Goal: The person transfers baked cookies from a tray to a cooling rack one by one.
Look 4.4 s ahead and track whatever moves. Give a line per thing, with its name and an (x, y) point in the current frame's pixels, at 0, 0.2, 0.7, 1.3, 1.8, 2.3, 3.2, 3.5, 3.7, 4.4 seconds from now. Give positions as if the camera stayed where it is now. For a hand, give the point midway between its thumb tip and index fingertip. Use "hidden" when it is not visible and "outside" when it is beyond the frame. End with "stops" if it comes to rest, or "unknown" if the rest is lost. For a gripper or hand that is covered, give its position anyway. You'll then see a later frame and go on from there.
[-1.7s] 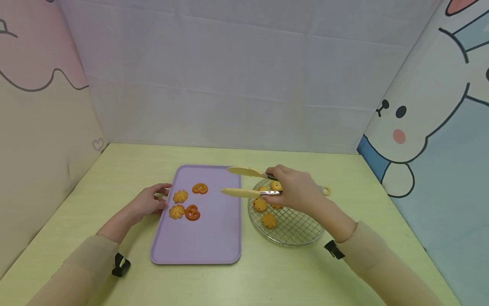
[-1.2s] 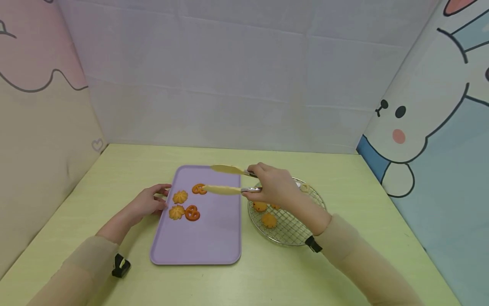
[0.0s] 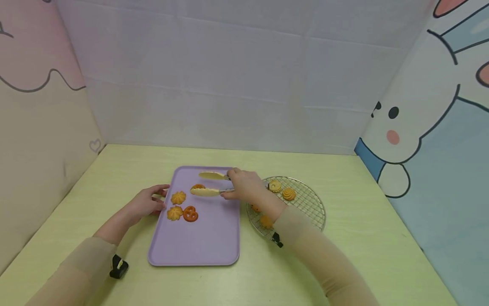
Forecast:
yellow-tipped metal tongs: (226, 184) (226, 186) (225, 188) (226, 188) (229, 185) (238, 180) (266, 178) (274, 177) (281, 176) (311, 182)
pretzel-shaped cookie: (198, 189) (198, 189) (198, 189) (199, 190) (200, 188) (206, 184) (226, 182) (231, 180) (238, 178) (266, 182)
right hand: (224, 188) (224, 188) (222, 189) (223, 190) (226, 188) (235, 183) (261, 182) (269, 180) (275, 180) (303, 184)

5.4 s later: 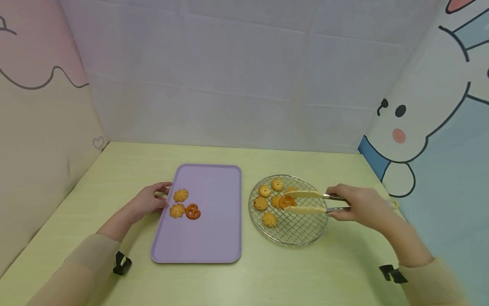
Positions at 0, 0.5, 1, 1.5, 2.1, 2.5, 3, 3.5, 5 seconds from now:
yellow-tipped metal tongs: (332, 203) (330, 211) (327, 214) (328, 213) (327, 205) (320, 198) (309, 192) (293, 187) (238, 196)
pretzel-shaped cookie: (287, 202) (288, 211) (287, 216) stops
right hand: (326, 205) (325, 212) (321, 215) (321, 214) (321, 207) (315, 201) (304, 194) (288, 190) (233, 199)

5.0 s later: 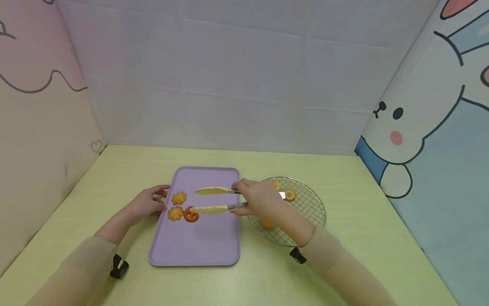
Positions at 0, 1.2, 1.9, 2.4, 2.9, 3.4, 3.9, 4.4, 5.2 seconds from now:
yellow-tipped metal tongs: (235, 198) (222, 211) (222, 211) (226, 209) (236, 202) (252, 195) (269, 189) (291, 186) (327, 189)
pretzel-shaped cookie: (191, 215) (191, 215) (191, 211) (193, 210) (202, 204) (213, 197) (227, 189) (246, 183) (282, 183)
right hand: (231, 201) (219, 214) (219, 213) (222, 211) (233, 204) (247, 198) (264, 192) (287, 189) (321, 192)

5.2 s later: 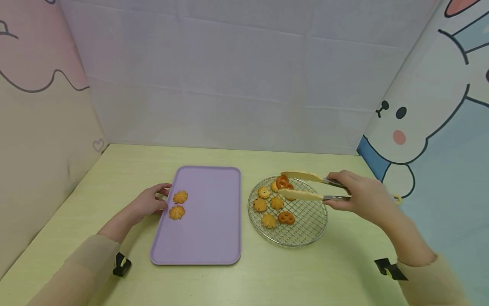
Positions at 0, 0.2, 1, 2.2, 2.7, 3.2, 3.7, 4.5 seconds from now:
yellow-tipped metal tongs: (330, 190) (335, 194) (338, 208) (338, 209) (338, 205) (334, 196) (324, 188) (300, 178)
pretzel-shaped cookie: (284, 184) (290, 188) (299, 203) (299, 208) stops
right hand: (324, 193) (329, 196) (334, 209) (333, 212) (333, 206) (329, 199) (318, 190) (296, 179)

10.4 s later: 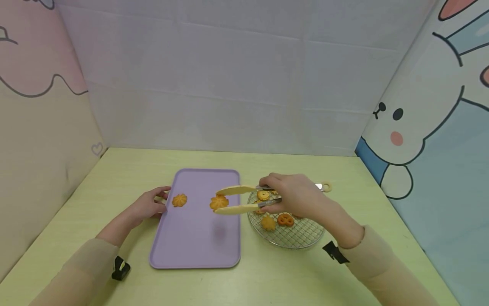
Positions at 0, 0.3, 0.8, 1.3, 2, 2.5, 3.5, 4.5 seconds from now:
yellow-tipped metal tongs: (264, 196) (278, 195) (300, 197) (321, 200) (345, 199) (351, 199) (345, 199) (345, 193)
flower-shaped golden cookie: (219, 203) (232, 202) (252, 204) (271, 206) (294, 198) (305, 197) stops
right hand: (260, 200) (273, 199) (296, 201) (315, 203) (338, 201) (343, 201) (338, 201) (339, 197)

